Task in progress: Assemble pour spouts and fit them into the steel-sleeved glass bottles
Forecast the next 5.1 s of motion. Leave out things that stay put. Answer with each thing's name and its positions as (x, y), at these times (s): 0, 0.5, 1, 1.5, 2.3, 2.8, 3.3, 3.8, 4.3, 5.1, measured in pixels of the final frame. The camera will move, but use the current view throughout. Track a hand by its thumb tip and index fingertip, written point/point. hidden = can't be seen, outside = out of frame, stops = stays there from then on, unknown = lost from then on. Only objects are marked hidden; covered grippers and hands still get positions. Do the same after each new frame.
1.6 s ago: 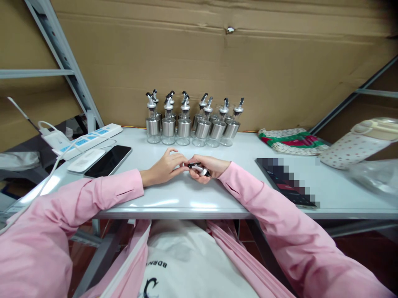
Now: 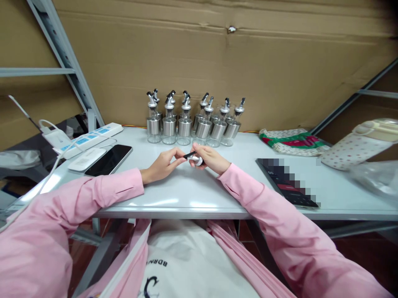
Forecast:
steel and black pour spout: (194, 158) (194, 160) (194, 160) (193, 163) (192, 167) (193, 163) (193, 165) (194, 168) (194, 168) (193, 165)
left hand: (185, 159)/(184, 160) (187, 162)/(188, 163) (186, 162)/(189, 162) (188, 168)/(187, 166) (187, 169)/(184, 170) (186, 166)/(190, 162) (187, 169)/(188, 167) (188, 170)/(185, 170) stops
right hand: (191, 142)/(191, 157) (192, 142)/(193, 158) (191, 142)/(193, 156) (189, 146)/(190, 160) (187, 163)/(189, 159) (186, 155)/(191, 158) (193, 166)/(187, 159) (193, 166)/(187, 162) (192, 165)/(190, 161) (186, 173)/(188, 164)

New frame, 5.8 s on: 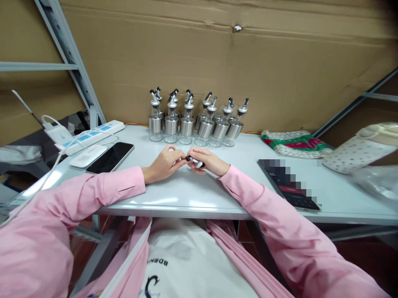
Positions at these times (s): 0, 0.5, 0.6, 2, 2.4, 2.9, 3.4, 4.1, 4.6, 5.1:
steel and black pour spout: (195, 162) (195, 157) (195, 157) (238, 87) (221, 86) (221, 85) outside (201, 119) (193, 125) (192, 128)
steel-sleeved glass bottle: hidden hidden hidden hidden hidden (219, 111) (231, 74) (186, 157) stops
left hand: (187, 162)/(185, 164) (186, 159)/(187, 158) (186, 159)/(187, 158) (185, 165)/(187, 167) (187, 166)/(190, 166) (190, 176)/(196, 163) (187, 158)/(174, 131) (193, 175)/(190, 160) (194, 178)/(192, 163) (195, 179)/(193, 164)
right hand: (188, 153)/(191, 159) (188, 164)/(193, 154) (189, 163)/(194, 155) (227, 81)/(229, 87) (218, 103)/(219, 93) (220, 99)/(219, 92) (243, 16)/outside (201, 115)/(203, 105) (197, 113)/(195, 110) (194, 126)/(184, 125)

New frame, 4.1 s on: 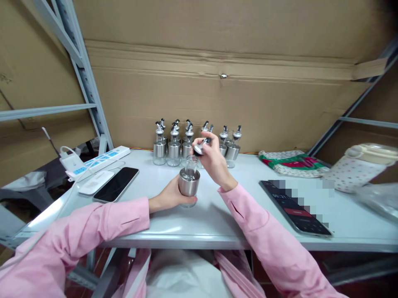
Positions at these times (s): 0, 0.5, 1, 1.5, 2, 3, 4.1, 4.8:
steel and black pour spout: (201, 147) (195, 152) (194, 155) (194, 155) (192, 158) (224, 142) (219, 128) (219, 128)
steel-sleeved glass bottle: (189, 181) (190, 183) (190, 183) (190, 184) (190, 185) (215, 166) (215, 144) (215, 144)
left hand: (198, 200)/(194, 184) (199, 203)/(195, 187) (199, 204)/(196, 188) (199, 204)/(197, 188) (200, 205)/(199, 187) (195, 200)/(201, 180) (193, 202)/(201, 197) (194, 184)/(196, 168)
right hand: (202, 145)/(203, 136) (199, 145)/(197, 141) (197, 155)/(187, 153) (197, 155)/(188, 152) (196, 157)/(188, 159) (224, 142)/(217, 145) (214, 161)/(222, 146) (204, 165)/(201, 157)

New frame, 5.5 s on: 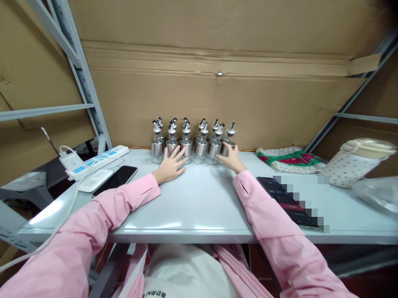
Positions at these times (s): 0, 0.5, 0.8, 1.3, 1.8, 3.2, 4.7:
steel-sleeved glass bottle: (157, 148) (159, 147) (158, 148) (175, 169) (177, 165) hidden (155, 149)
steel and black pour spout: (156, 127) (157, 127) (156, 127) (194, 177) (192, 166) (193, 155) (229, 137)
left hand: (185, 168)/(189, 159) (165, 138)/(150, 125) (149, 124)/(142, 121) (180, 150)/(180, 150) (177, 157)/(180, 163) unknown
right hand: (217, 155)/(223, 144) (223, 148)/(230, 137) (226, 144)/(238, 134) (217, 145)/(224, 132) (186, 171)/(184, 164) (183, 157)/(189, 156) (230, 135)/(223, 136)

